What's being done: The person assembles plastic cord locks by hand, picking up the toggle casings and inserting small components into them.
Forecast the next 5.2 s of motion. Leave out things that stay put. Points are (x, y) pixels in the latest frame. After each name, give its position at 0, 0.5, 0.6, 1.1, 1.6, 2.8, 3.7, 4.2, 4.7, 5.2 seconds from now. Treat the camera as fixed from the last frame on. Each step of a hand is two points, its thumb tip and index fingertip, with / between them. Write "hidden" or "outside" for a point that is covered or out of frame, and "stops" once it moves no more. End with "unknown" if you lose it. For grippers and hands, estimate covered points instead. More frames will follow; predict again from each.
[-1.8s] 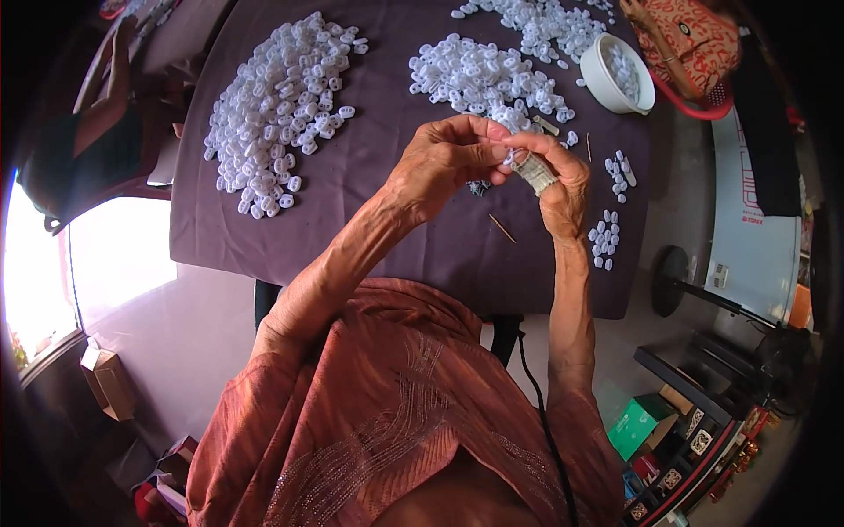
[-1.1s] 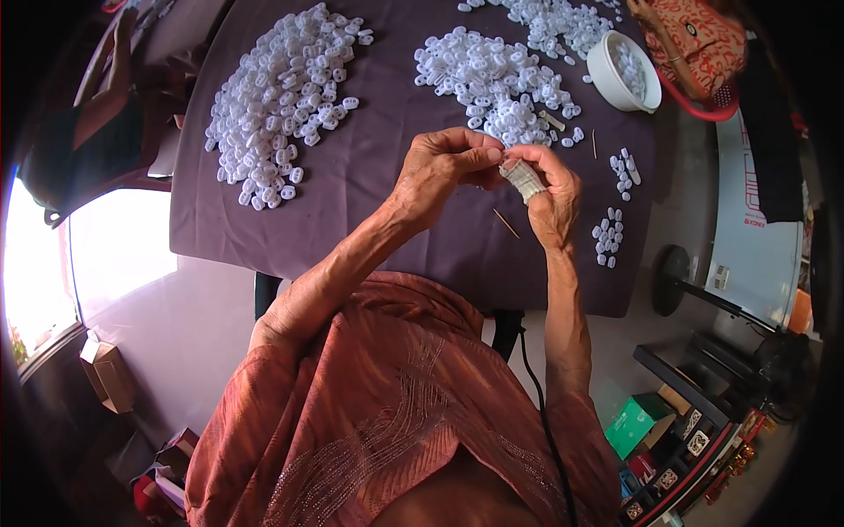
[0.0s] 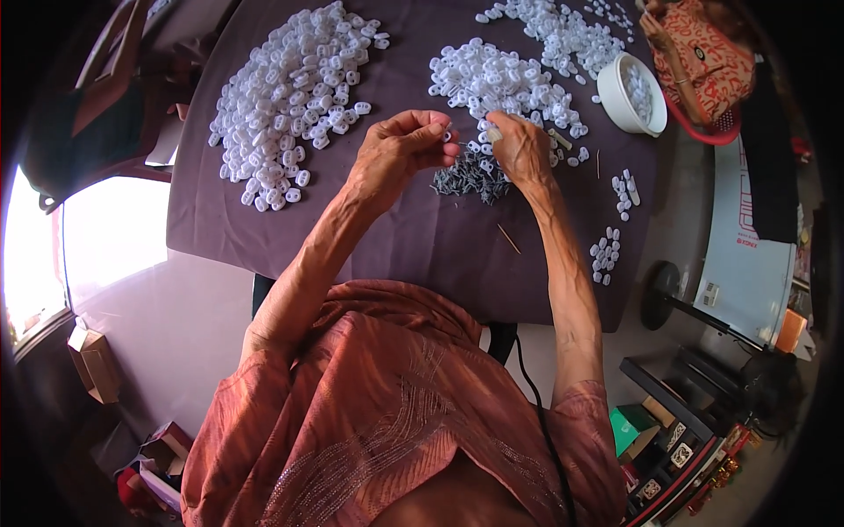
white oval cord lock casing: hidden (499, 124) (516, 124) (563, 144) (550, 146) (580, 137) (575, 135) (569, 137) (557, 138) (556, 146)
small white cord lock plunger: (447, 136) (456, 131) (468, 131) (531, 139) (539, 138) (556, 141) (556, 138) (557, 136) hidden hidden
left hand: (439, 124)/(448, 124) (457, 129)/(461, 127) (470, 129)/(472, 125) (533, 140)/(531, 138) (535, 140)/(537, 134) (564, 144)/(561, 141) (561, 144)/(560, 141) (565, 142)/(560, 130) (550, 134)/(548, 134) (539, 125)/(545, 137)
right hand: (507, 135)/(493, 117) (508, 128)/(503, 119) (522, 127)/(512, 126) (570, 157)/(563, 143) (563, 161)/(564, 137) (592, 148)/(584, 127) (586, 152)/(584, 129) (580, 156)/(579, 131) (558, 167)/(565, 126) (563, 172)/(566, 133)

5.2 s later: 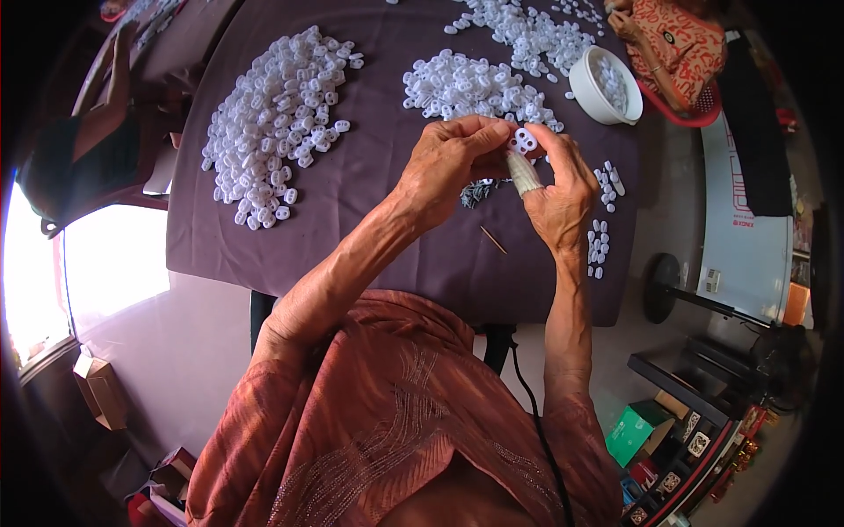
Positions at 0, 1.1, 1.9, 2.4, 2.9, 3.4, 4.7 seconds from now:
left hand: (503, 121)/(513, 133) (513, 144)/(515, 155) (519, 151)/(514, 161) (517, 161)/(512, 159) (515, 154)/(514, 158) (516, 153)/(514, 157) (509, 138)/(515, 147)
right hand: (535, 165)/(531, 125) (537, 154)/(532, 141) (546, 154)/(540, 142) (541, 156)/(536, 146) (539, 157)/(534, 145) (539, 156)/(534, 144) (521, 168)/(528, 127)

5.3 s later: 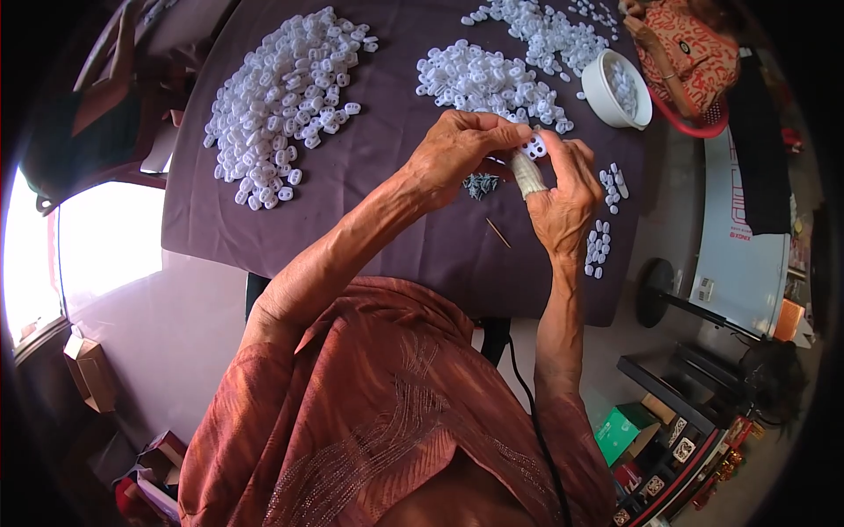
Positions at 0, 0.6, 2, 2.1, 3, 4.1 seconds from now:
white oval cord lock casing: (534, 146) (530, 151) (527, 150) (526, 150) (519, 157) (519, 156)
left hand: (524, 129)/(527, 142) (524, 133)/(526, 146) (520, 133)/(522, 146) (518, 132)/(520, 145) (511, 142)/(514, 151) (517, 142)/(516, 152)
right hand: (540, 173)/(542, 132) (523, 166)/(536, 136) (524, 161)/(532, 137) (523, 161)/(530, 139) (520, 170)/(525, 154) (532, 159)/(530, 147)

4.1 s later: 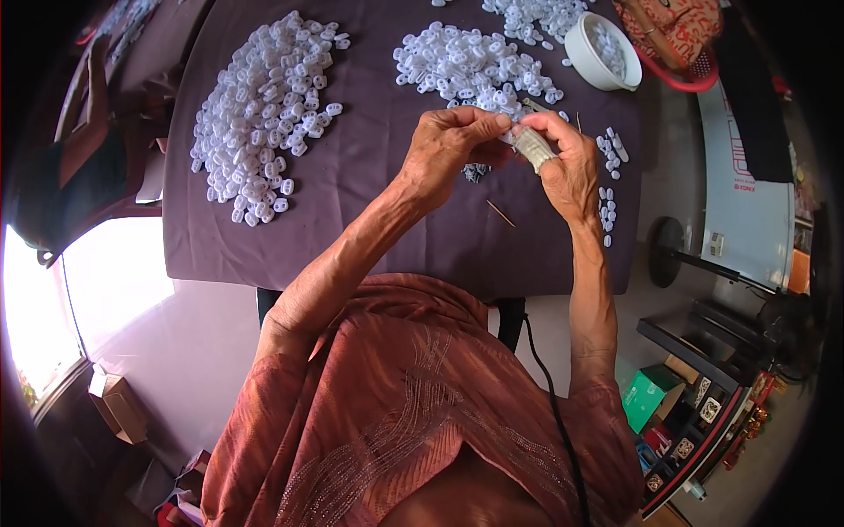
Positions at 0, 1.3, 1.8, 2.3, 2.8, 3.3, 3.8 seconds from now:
white oval cord lock casing: (510, 134) (535, 118) (527, 114) (506, 110) (507, 107) (485, 108) (474, 105)
small white cord lock plunger: hidden (521, 124) (505, 143) hidden hidden hidden hidden
left hand: (506, 120)/(507, 130) (526, 133)/(522, 136) (503, 121)/(507, 131) (504, 120)/(504, 125) (501, 124)/(499, 123) (475, 104)/(481, 123) (465, 102)/(470, 113)
right hand: (524, 136)/(520, 123) (551, 122)/(542, 107) (541, 118)/(534, 104) (523, 116)/(518, 100) (525, 111)/(516, 95) (520, 118)/(505, 102) (500, 198)/(505, 189)

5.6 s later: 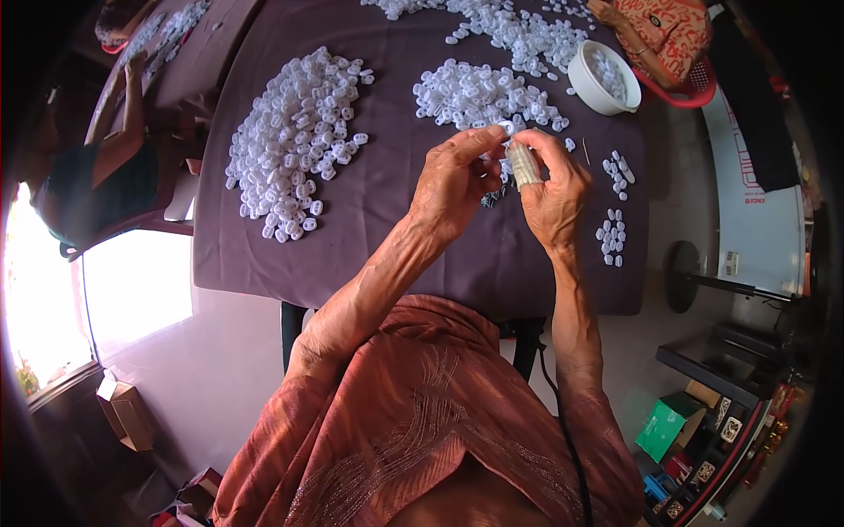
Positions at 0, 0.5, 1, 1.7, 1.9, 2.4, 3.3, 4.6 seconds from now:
white oval cord lock casing: (506, 129) (498, 125) (500, 131) (502, 135) (501, 137) (495, 131) (502, 141) (491, 141)
thin wooden pick: (505, 144) (495, 141) hidden hidden hidden hidden hidden (517, 162)
right hand: (523, 154)/(521, 135) (515, 159)/(508, 142) (524, 155)/(517, 130) (521, 146)/(518, 131) (517, 147)/(516, 134) (523, 159)/(512, 145) (523, 154)/(516, 137) (531, 160)/(515, 156)

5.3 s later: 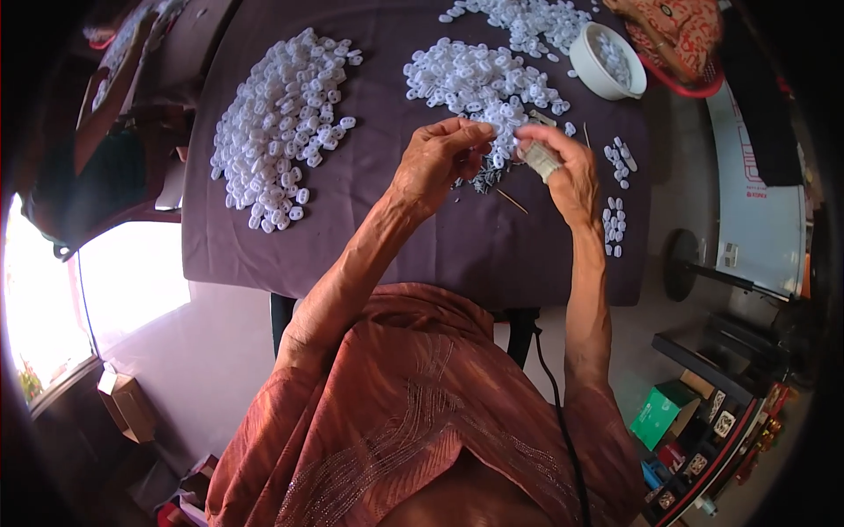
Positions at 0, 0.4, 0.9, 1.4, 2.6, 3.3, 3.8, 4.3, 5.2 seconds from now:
white oval cord lock casing: (497, 132) (498, 140) (505, 143) (520, 184) stops
small white cord lock plunger: hidden hidden hidden hidden (488, 127) (507, 118) (512, 126) (500, 120) (502, 124)
left hand: (485, 127)/(489, 137) (498, 149)/(494, 151) (501, 157)/(500, 160) (498, 149)/(494, 155) (486, 126)/(493, 121) (500, 117)/(507, 118) (511, 129)/(512, 128) (498, 125)/(498, 121) (503, 130)/(503, 122)
right hand: (527, 149)/(519, 139) (512, 145)/(501, 135) (517, 149)/(511, 138) (536, 181)/(528, 170) (531, 138)/(526, 133) (537, 131)/(530, 117) (546, 132)/(534, 114) (547, 144)/(527, 119) (534, 131)/(523, 119)

